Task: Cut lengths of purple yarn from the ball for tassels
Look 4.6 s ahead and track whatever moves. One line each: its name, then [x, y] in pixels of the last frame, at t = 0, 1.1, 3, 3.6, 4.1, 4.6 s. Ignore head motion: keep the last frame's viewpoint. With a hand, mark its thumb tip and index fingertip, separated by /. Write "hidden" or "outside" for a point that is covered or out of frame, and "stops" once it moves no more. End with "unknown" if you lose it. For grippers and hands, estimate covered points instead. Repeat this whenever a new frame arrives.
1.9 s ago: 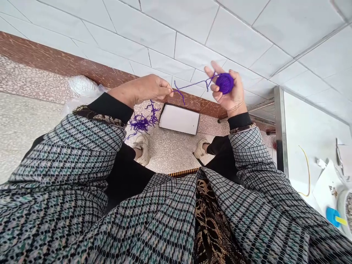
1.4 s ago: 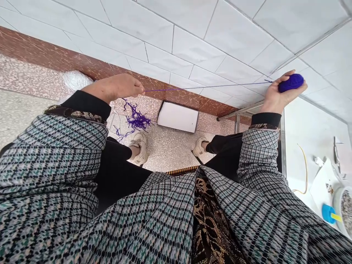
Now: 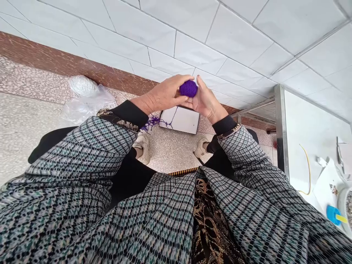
purple yarn ball: [189, 89] hidden [252, 51] [209, 57] [284, 65] [270, 68]
loose purple yarn strand: [165, 122] hidden [145, 123] [175, 81] [164, 87] [154, 93]
right hand: [192, 71]/[180, 83] [186, 115]/[182, 111] [262, 34]/[248, 49] [214, 42]/[209, 54] [281, 54]/[279, 60] [279, 54]/[269, 65]

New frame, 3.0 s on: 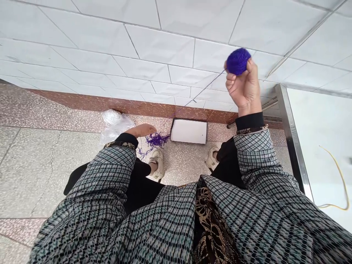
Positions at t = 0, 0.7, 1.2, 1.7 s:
purple yarn ball: [238, 61] [200, 75] [279, 64] [263, 70]
loose purple yarn strand: [157, 139] [175, 101] [167, 108] [160, 113]
left hand: [156, 132]/[154, 134] [175, 103]/[178, 107] unknown
right hand: [242, 46]/[235, 59] [202, 62]/[200, 73] [272, 54]/[272, 60] [270, 56]/[262, 67]

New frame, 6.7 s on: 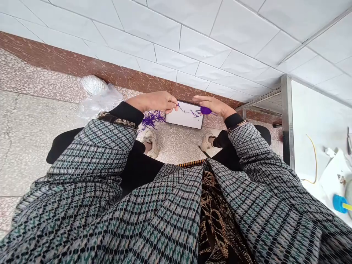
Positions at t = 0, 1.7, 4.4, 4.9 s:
purple yarn ball: [206, 110] [217, 95] [201, 106] [242, 104]
loose purple yarn strand: [181, 109] [192, 90] [189, 111] [158, 83]
left hand: [177, 110]/[171, 113] [191, 92]/[194, 95] [188, 100]/[187, 107] [136, 84]/[135, 89]
right hand: [197, 104]/[190, 100] [204, 86]/[195, 75] [190, 101]/[185, 99] [234, 99]/[235, 104]

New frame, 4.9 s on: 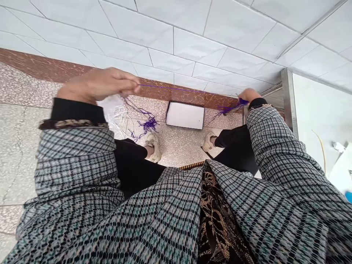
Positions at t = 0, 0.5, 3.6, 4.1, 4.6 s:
purple yarn ball: [243, 101] [221, 101] [205, 111] [212, 108] [219, 106]
loose purple yarn strand: [157, 87] [187, 106] [187, 115] [185, 109] [183, 103]
left hand: [134, 89]/[134, 94] [179, 101]/[178, 107] [190, 108]/[189, 111] unknown
right hand: [235, 96]/[236, 101] [210, 98]/[207, 99] [193, 110]/[193, 113] unknown

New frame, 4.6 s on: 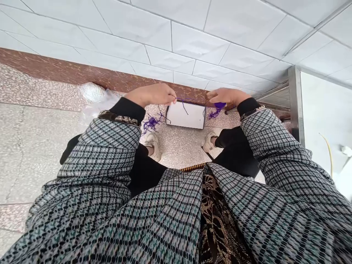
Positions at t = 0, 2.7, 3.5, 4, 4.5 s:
purple yarn ball: [220, 106] [228, 103] [219, 100] [211, 105] [202, 110]
loose purple yarn strand: [183, 103] [175, 100] [186, 117] [131, 82] [191, 114]
left hand: [174, 103]/[172, 106] [164, 96]/[162, 101] [167, 93]/[165, 97] [125, 87]/[121, 91] [190, 110]/[189, 111]
right hand: [211, 103]/[205, 101] [221, 99]/[218, 100] [212, 99]/[212, 103] unknown

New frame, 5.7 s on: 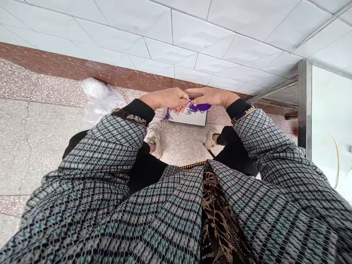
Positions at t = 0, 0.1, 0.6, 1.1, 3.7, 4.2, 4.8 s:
purple yarn ball: [203, 106] [201, 109] [221, 106] [232, 105] [239, 99] [217, 110] [198, 119]
loose purple yarn strand: [190, 108] [188, 112] [165, 87] [172, 96] [149, 69] [140, 90] [153, 91]
left hand: [188, 108]/[184, 110] [189, 108]/[186, 110] [143, 87]/[140, 93] [158, 96]/[154, 102] unknown

